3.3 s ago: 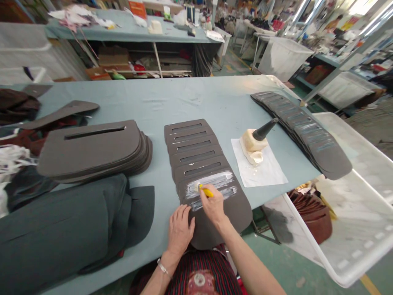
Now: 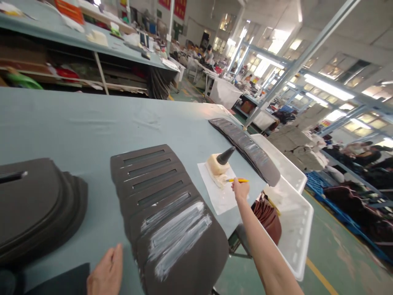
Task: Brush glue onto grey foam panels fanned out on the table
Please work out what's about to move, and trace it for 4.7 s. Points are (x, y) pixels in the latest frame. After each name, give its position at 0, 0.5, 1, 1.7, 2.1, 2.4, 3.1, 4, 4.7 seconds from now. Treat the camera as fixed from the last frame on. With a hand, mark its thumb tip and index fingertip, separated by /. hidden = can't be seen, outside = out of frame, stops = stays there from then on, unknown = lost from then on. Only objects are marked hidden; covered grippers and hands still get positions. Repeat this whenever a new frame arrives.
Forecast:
yellow-handled glue brush: (237, 180) (230, 188) (161, 214) (151, 222) (157, 228) (196, 201) (189, 196) (185, 179) (169, 186)
left hand: (120, 250)/(119, 262) (127, 243)/(119, 236) (138, 241)/(136, 234) (138, 242)/(133, 236) (140, 253)/(142, 243) (142, 258)/(146, 244) (136, 239)/(137, 233) (127, 220)/(130, 214) (127, 221)/(124, 213)
right hand: (236, 179)/(234, 180) (228, 188)/(228, 186) (166, 212)/(164, 211) (155, 221)/(153, 220) (157, 229)/(154, 228) (193, 201)/(193, 201) (188, 196)/(188, 197) (183, 181)/(182, 182) (169, 187)/(168, 187)

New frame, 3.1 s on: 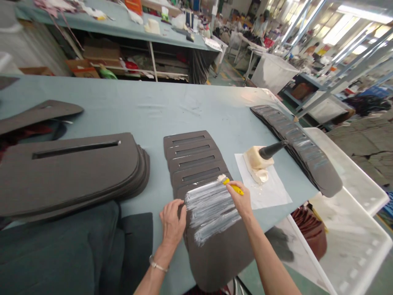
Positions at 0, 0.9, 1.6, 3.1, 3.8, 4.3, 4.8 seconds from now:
yellow-handled glue brush: (231, 184) (227, 167) (211, 171) (197, 182) (237, 173) (201, 193) (197, 201)
left hand: (184, 208)/(185, 203) (178, 191)/(179, 187) (177, 191)/(175, 185) (179, 197)/(180, 191) (181, 197)/(183, 193) (185, 210)/(185, 202) (185, 210)/(183, 201)
right hand: (230, 185)/(229, 185) (224, 169)/(223, 169) (212, 172)/(210, 171) (199, 182)/(197, 182) (239, 172)/(238, 173) (203, 194)/(200, 193) (200, 201)/(197, 200)

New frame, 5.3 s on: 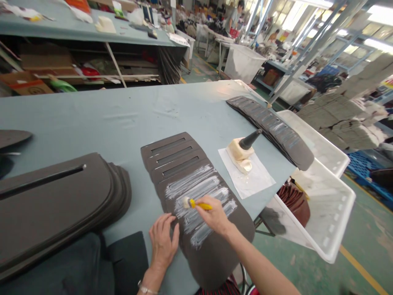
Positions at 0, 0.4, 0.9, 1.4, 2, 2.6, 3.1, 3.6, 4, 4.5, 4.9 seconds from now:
yellow-handled glue brush: (197, 204) (231, 181) (195, 225) (221, 205) (204, 176) (200, 153) (258, 165) (258, 165) (229, 162) (161, 154) (188, 141)
left hand: (176, 225)/(175, 217) (180, 229)/(179, 220) (187, 241)/(185, 232) (185, 243)/(182, 235) (170, 203)/(170, 197) (160, 184)/(159, 181) (145, 186)/(146, 185) (148, 187)/(146, 188) (150, 178)/(148, 175) (151, 170)/(151, 166) (151, 170)/(151, 166)
right hand: (199, 205)/(196, 205) (230, 180)/(229, 181) (198, 226)/(194, 225) (220, 207)/(218, 207) (204, 175)/(204, 176) (197, 154)/(197, 155) (262, 162)/(259, 165) (258, 164)/(259, 165) (229, 161)/(230, 161) (162, 153)/(162, 153) (185, 142)/(185, 142)

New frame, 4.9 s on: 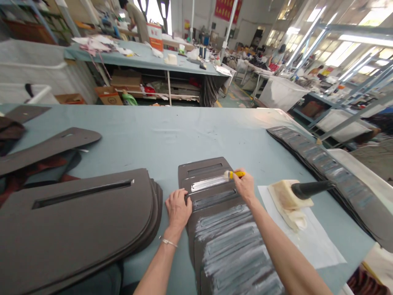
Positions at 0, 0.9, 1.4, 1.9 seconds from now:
yellow-handled glue brush: (234, 175) (198, 168) (222, 159) (195, 170)
left hand: (187, 199)/(188, 194) (184, 183)/(186, 178) stops
right hand: (231, 175)/(230, 174) (201, 167)/(199, 166) (221, 160)/(220, 160) (204, 168)/(200, 167)

